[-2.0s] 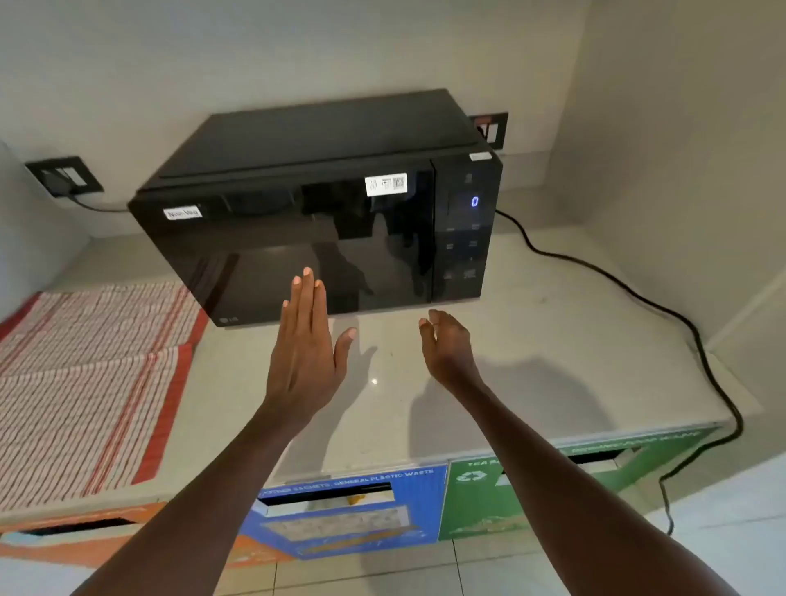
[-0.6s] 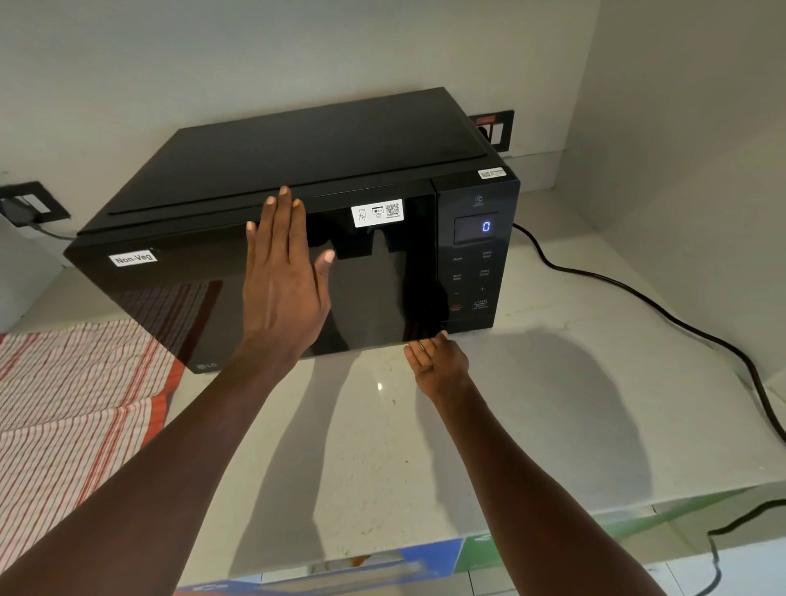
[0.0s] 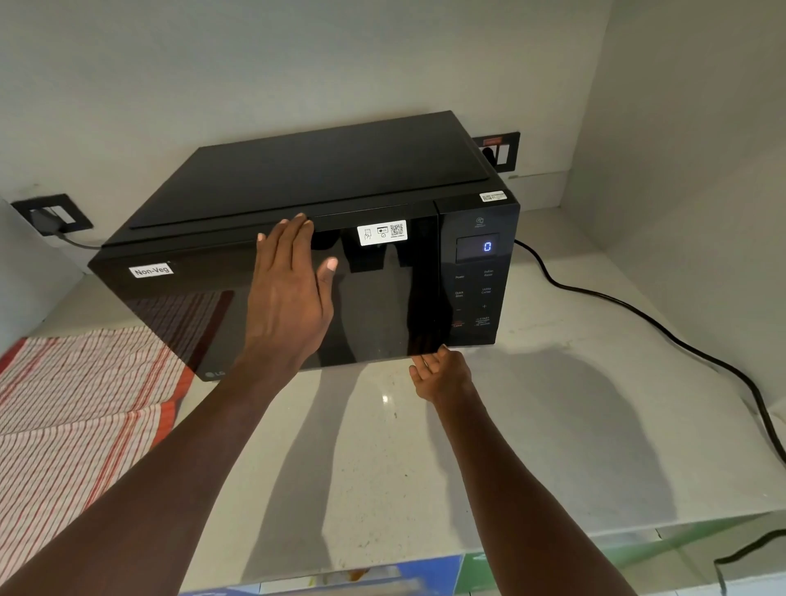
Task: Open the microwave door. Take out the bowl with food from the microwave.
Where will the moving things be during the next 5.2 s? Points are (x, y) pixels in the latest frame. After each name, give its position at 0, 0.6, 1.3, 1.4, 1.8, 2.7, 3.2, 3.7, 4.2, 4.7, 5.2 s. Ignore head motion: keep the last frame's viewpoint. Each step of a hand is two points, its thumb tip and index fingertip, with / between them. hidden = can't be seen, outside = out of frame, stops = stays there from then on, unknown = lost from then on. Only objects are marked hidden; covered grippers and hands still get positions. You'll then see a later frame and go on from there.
black microwave door: (285, 292) (283, 296) (278, 342) (280, 352) (262, 389) (159, 439) (114, 459) (104, 459) (96, 461) (95, 432) (95, 432)
left hand: (329, 257)/(304, 226) (332, 262)/(302, 234) (279, 306)/(277, 282) (261, 317)/(267, 292) (153, 368)/(191, 342) (38, 477)/(39, 401) outside outside outside (213, 372)/(204, 358) (261, 306)/(269, 319)
right hand: (432, 382)/(424, 349) (443, 365)/(436, 331) (428, 442)/(415, 444) (419, 464)/(405, 463) (374, 563)/(363, 564) outside outside outside outside (342, 358)/(334, 372) (347, 271)/(349, 290)

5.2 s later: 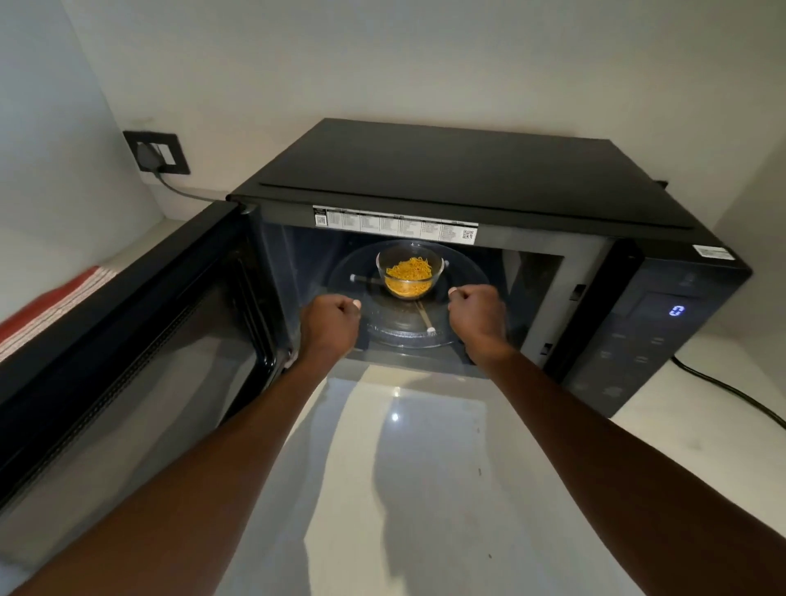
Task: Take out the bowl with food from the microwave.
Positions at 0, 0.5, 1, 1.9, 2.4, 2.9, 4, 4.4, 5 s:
glass bowl of yellow food: (409, 272) (409, 272) (407, 277) (404, 342) (404, 455) (315, 535) outside outside (7, 360)
left hand: (356, 303)/(359, 319) (375, 246)/(373, 270) (378, 259)/(378, 267) (377, 328)/(368, 346) (329, 426)/(337, 453) (121, 443)/(122, 491) outside outside outside
right hand: (458, 288)/(452, 310) (434, 256)/(439, 274) (433, 260)/(439, 262) (441, 328)/(455, 363) (481, 418)/(520, 485) (459, 402)/(535, 532) outside (7, 246)/outside (53, 365)/(34, 358)

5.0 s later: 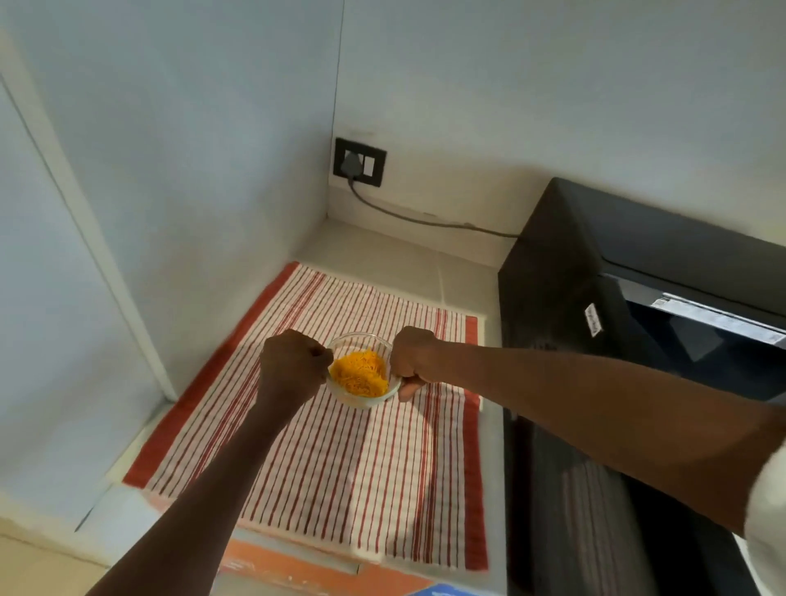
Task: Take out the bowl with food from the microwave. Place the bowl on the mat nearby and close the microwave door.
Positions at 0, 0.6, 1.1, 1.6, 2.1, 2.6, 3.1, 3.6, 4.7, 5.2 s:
black microwave door: (604, 485) (604, 485) (604, 485) (604, 485) (604, 485) (604, 485) (651, 539) (722, 495) (680, 398) (663, 370)
left hand: (329, 349)/(328, 373) (321, 351)/(315, 372) (318, 367)/(307, 387) (361, 324)/(323, 303) (534, 293)/(493, 230) outside outside outside outside outside
right hand: (388, 379)/(392, 374) (377, 376)/(384, 372) (384, 374)/(386, 371) (393, 356)/(403, 360) (511, 305)/(505, 269) outside/(782, 350) outside outside outside outside

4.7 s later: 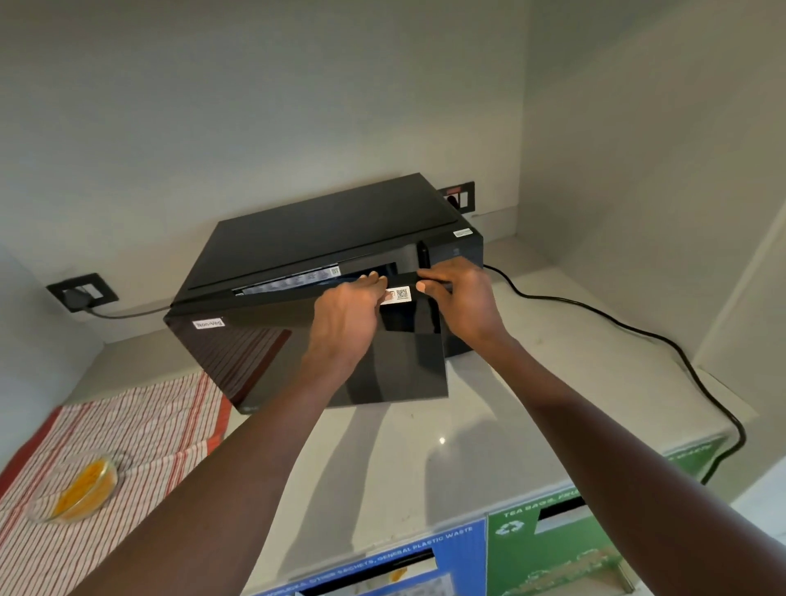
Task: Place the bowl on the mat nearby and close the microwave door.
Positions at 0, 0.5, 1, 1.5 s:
black microwave door: (319, 347) (314, 330) stops
left hand: (378, 297)/(378, 291) (364, 284)/(376, 261) (372, 273)/(374, 265) (368, 273)/(370, 264)
right hand: (425, 282)/(424, 267) (426, 263)/(424, 255) stops

